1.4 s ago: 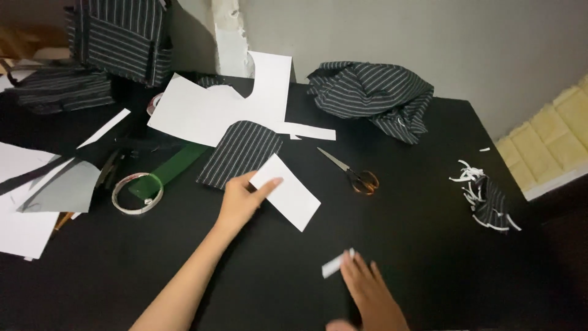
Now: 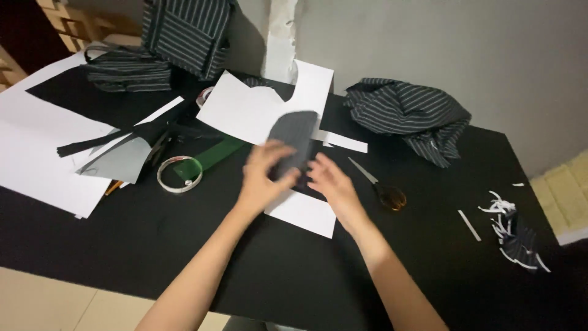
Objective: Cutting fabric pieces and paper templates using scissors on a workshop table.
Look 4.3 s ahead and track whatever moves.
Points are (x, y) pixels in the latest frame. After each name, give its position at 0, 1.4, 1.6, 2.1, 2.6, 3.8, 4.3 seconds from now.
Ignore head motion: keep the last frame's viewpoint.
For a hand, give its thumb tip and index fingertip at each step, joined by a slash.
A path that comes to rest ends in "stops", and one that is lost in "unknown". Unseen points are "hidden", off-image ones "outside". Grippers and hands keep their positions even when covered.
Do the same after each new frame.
white rectangular paper template: (301, 212) (327, 212) (328, 212) (326, 214) (326, 204) (330, 211) (335, 215)
small cut piece of striped fabric: (292, 147) (340, 172) (341, 174) (342, 174) (428, 150) (419, 169) (445, 178)
left hand: (299, 175)/(291, 156) (295, 190)/(310, 176) (305, 197)/(308, 181) (304, 208)/(299, 203) (310, 208)/(307, 182) (319, 209)/(313, 187) (322, 210)/(312, 182)
right hand: (314, 174)/(316, 157) (361, 207)/(359, 200) (361, 207)/(358, 201) (360, 209)/(358, 207) (435, 185)/(430, 184) (333, 226)/(350, 206) (415, 187)/(430, 190)

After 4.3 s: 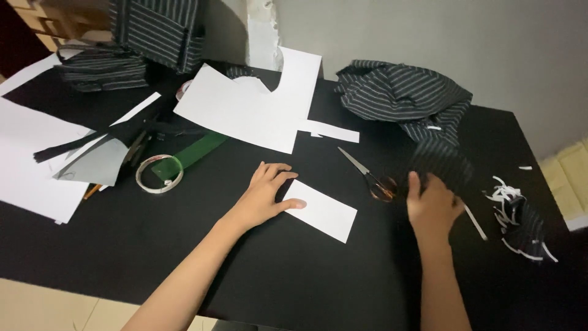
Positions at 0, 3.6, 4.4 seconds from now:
white rectangular paper template: (320, 211) (521, 214) (392, 203)
small cut piece of striped fabric: (441, 165) (458, 208) (458, 208)
large black striped fabric: (406, 96) hidden (340, 152)
right hand: (409, 176)/(426, 178) (555, 101)/(478, 107) (385, 148)/(365, 154)

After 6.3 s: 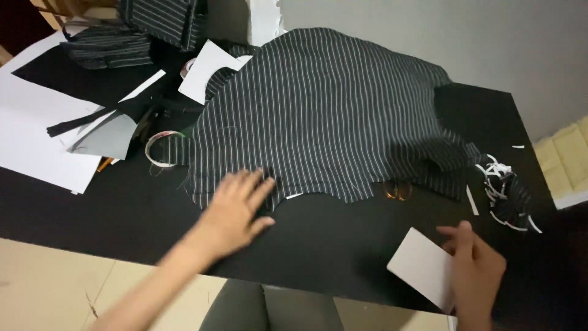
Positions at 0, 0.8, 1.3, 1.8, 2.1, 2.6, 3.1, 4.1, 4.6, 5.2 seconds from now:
white rectangular paper template: (426, 268) (401, 242) (427, 209) (407, 159) (405, 142) (404, 95) (322, 260) (416, 152) (385, 154) (382, 138)
small cut piece of striped fabric: (447, 171) (447, 171) (457, 174) (467, 188) stops
large black striped fabric: (322, 120) (302, 122) (293, 128) (287, 104) (284, 106) (308, 59) (283, 99) (272, 126) (270, 123) (275, 126)
left hand: (271, 222)/(270, 179) (173, 144)/(170, 130) (327, 212)/(332, 183) (286, 105)/(296, 101) (265, 113)/(265, 109) (290, 7)/(290, 15) (217, 18)/(223, 15) (298, 178)/(295, 147) (294, 229)/(286, 194) (326, 232)/(324, 236)
right hand: (463, 223)/(438, 230) (406, 206)/(412, 201) (442, 180)/(452, 177) (404, 135)/(412, 129) (401, 115)/(401, 115) (424, 64)/(427, 65) (314, 207)/(306, 217) (431, 124)/(416, 139) (392, 145)/(392, 146) (392, 106)/(392, 108)

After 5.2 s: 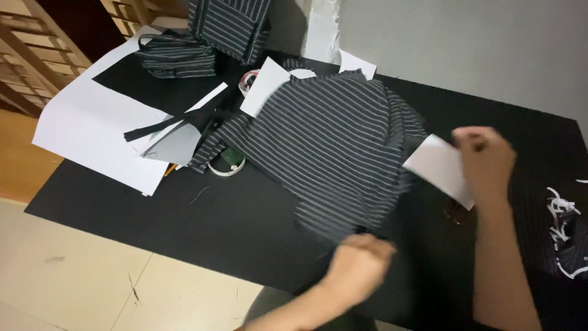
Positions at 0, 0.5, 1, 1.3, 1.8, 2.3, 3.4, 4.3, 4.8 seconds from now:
white rectangular paper template: (441, 169) (412, 261) (471, 252) (463, 291) (356, 199) (353, 204) (351, 201) stops
large black striped fabric: (331, 147) (347, 155) (364, 165) (368, 164) (369, 154) stops
orange-handled scissors: (457, 211) (457, 211) (457, 211) (457, 211) (457, 211) (457, 211) (457, 211) (457, 211) (487, 190)
left hand: (377, 259)/(376, 263) (262, 179)/(259, 147) (274, 191)/(281, 174) (297, 212)/(296, 178) (318, 200)/(314, 170) (347, 204)/(358, 195) (342, 192)/(354, 186) (343, 196)/(353, 189) (340, 198)/(349, 191)
right hand: (457, 139)/(455, 140) (389, 229)/(387, 201) (441, 223)/(437, 203) (423, 261)/(412, 244) (343, 175)/(345, 184) (376, 201)/(378, 186) (375, 197)/(379, 184) (463, 179)/(463, 177) (483, 211)/(488, 210)

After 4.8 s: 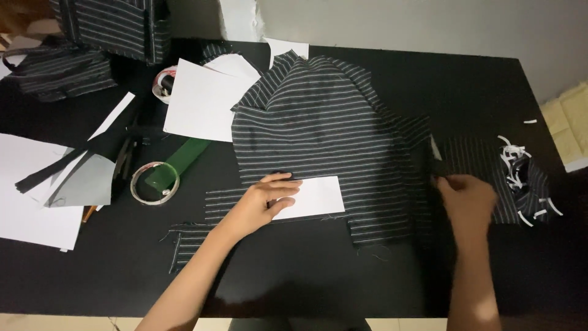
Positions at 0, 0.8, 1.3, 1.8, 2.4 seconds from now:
orange-handled scissors: (439, 165) (360, 271) (357, 263) stops
right hand: (440, 181)/(445, 178) (363, 277)/(351, 313) (355, 265)/(354, 301) (351, 263)/(356, 298) (351, 264)/(361, 296)

